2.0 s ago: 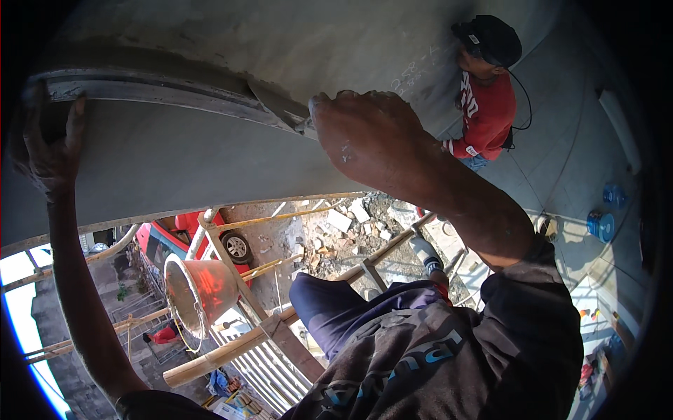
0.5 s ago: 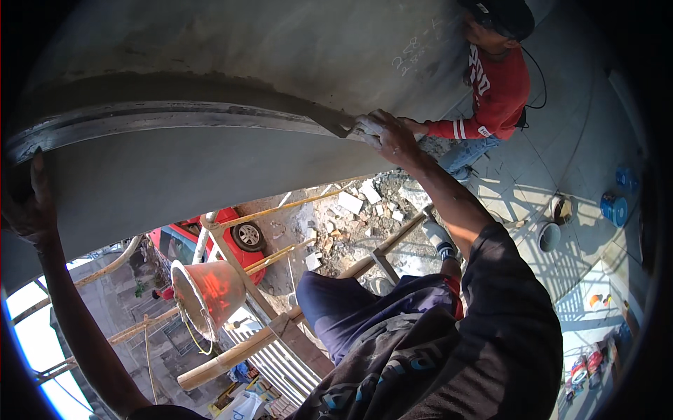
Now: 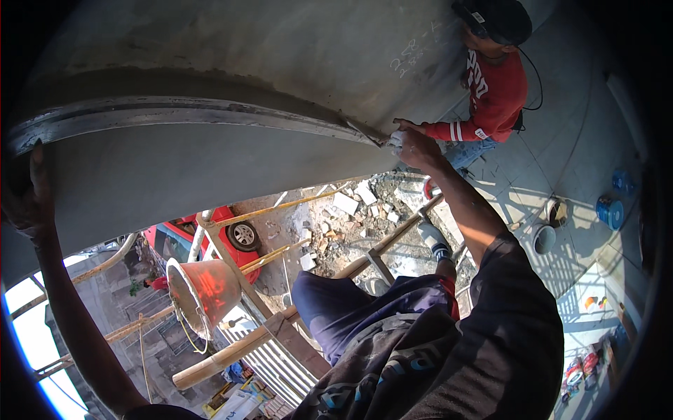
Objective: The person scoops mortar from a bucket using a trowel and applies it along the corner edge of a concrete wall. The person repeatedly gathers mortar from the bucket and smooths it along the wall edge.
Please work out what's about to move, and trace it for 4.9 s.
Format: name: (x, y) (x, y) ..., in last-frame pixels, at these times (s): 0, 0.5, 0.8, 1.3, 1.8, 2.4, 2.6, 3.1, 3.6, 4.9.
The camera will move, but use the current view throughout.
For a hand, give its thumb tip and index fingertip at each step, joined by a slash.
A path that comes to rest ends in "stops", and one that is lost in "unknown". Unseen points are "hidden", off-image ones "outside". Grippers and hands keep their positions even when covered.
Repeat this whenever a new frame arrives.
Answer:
steel masonry trowel with wooden handle: (372, 138) (320, 124) (243, 109) hidden (35, 99) (44, 93) (92, 103) (397, 180) (367, 203) (188, 267)
right hand: (396, 151)/(395, 140) (365, 140)/(368, 129) (308, 122)/(315, 93) unknown

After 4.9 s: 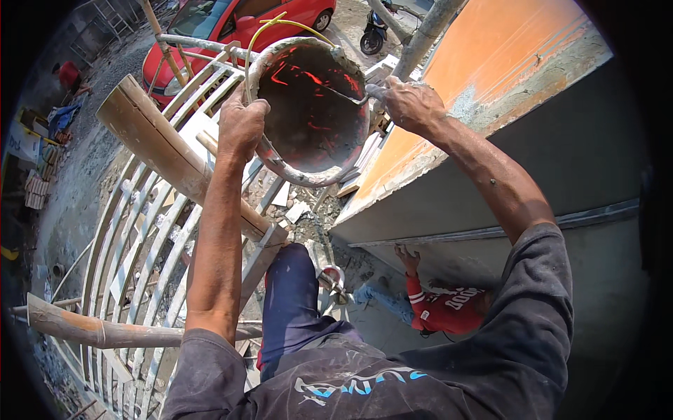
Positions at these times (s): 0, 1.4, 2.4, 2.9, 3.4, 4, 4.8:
steel masonry trowel with wooden handle: (332, 91) (294, 116) (532, 229) hidden hidden hidden hidden
mortar-stained orange plastic bucket: (308, 111) (307, 111) (295, 103) stops
right hand: (388, 96)/(373, 91) (316, 140)/(313, 135) (514, 299)/(509, 267) unknown

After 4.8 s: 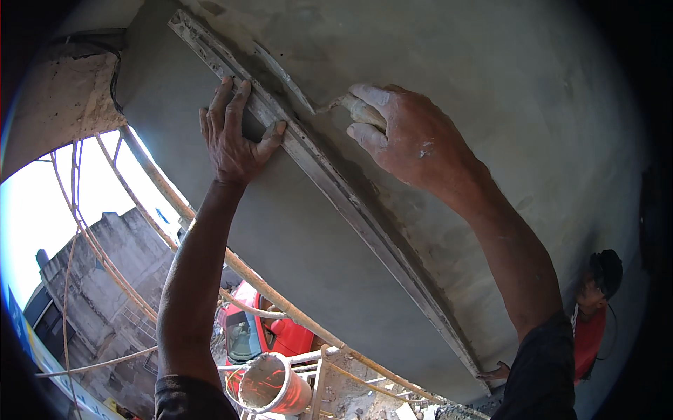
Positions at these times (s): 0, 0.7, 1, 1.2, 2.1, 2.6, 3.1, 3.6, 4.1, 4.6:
steel masonry trowel with wooden handle: (301, 97) (270, 88) (271, 93) (288, 87) (298, 73) (270, 81) (265, 63) (267, 69) (284, 100) (276, 65)
right hand: (363, 122)/(365, 110) (322, 100)/(323, 78) (325, 116)/(326, 91) (350, 115)/(350, 99) (347, 103)/(346, 85) (322, 98)/(322, 73) (315, 76)/(318, 57) (328, 88)/(325, 63) (334, 119)/(331, 89) (318, 80)/(321, 57)

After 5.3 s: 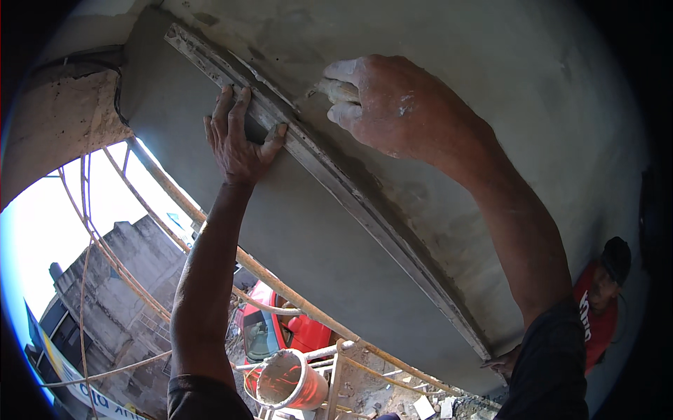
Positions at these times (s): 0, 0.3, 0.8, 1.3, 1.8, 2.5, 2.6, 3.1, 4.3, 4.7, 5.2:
steel masonry trowel with wooden handle: (282, 94) (265, 77) (285, 115) (292, 95) (256, 84) (320, 91) (345, 116) (353, 386) (315, 373) (308, 375) (296, 376)
mortar-stained orange plastic bucket: (291, 382) (291, 382) (291, 382) (291, 382) (291, 382) (291, 382) (291, 382) (291, 382) (304, 376) stops
left hand: (287, 127)/(245, 90) (289, 127)/(245, 88) (288, 126)/(244, 89) (290, 126)/(247, 88) (288, 124)/(247, 90) (289, 121)/(250, 86) (289, 121)/(251, 85) (190, 310)/(165, 282) (300, 396)/(296, 397) (305, 399)/(299, 398) (300, 395)/(294, 396)
right hand: (344, 106)/(342, 83) (322, 83)/(320, 72) (342, 125)/(348, 120) (344, 116)/(344, 91) (325, 95)/(317, 85) (375, 151)/(376, 107) (397, 183)/(397, 136) (383, 404)/(382, 388) (321, 362)/(323, 358) (319, 378)/(321, 369) (307, 379)/(314, 380)

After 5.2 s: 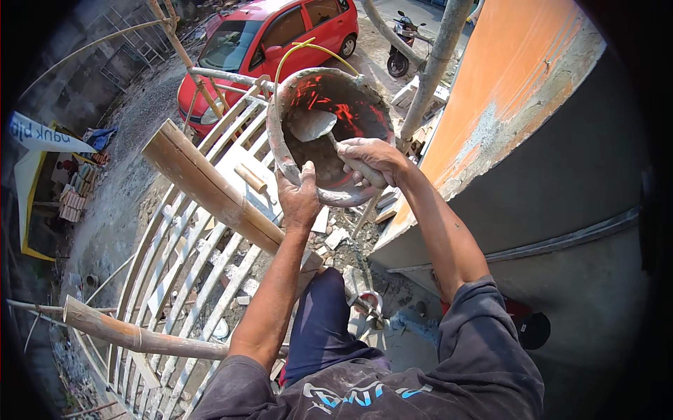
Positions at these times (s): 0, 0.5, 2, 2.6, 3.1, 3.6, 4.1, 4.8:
steel masonry trowel with wooden handle: (321, 129) (441, 164) hidden hidden hidden hidden hidden hidden
mortar-stained orange plastic bucket: (331, 135) (292, 118) (353, 146) stops
left hand: (310, 166)/(290, 157) (256, 129)/(253, 133) unknown
right hand: (341, 147)/(338, 152) (467, 227)/(452, 200) unknown

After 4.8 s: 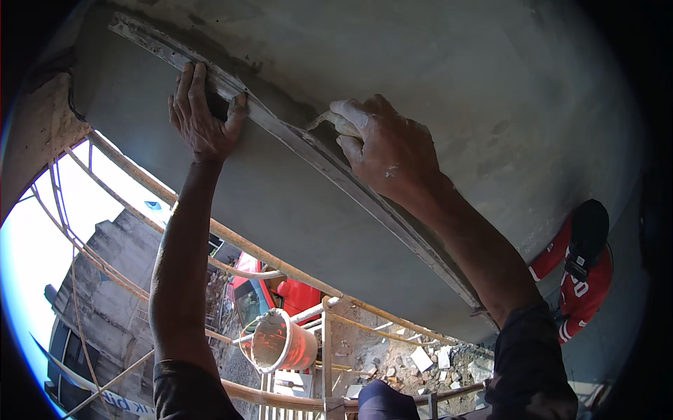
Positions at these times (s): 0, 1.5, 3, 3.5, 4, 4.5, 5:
steel masonry trowel with wooden handle: (289, 118) (325, 150) (348, 116) (263, 88) (214, 60) (228, 61) (189, 35)
right hand: (348, 137)/(345, 113) (386, 174)/(381, 141) (375, 167)/(381, 139) (318, 105)/(319, 78) (291, 64)/(290, 45) (280, 68)/(281, 49) (240, 12)/(256, 14)

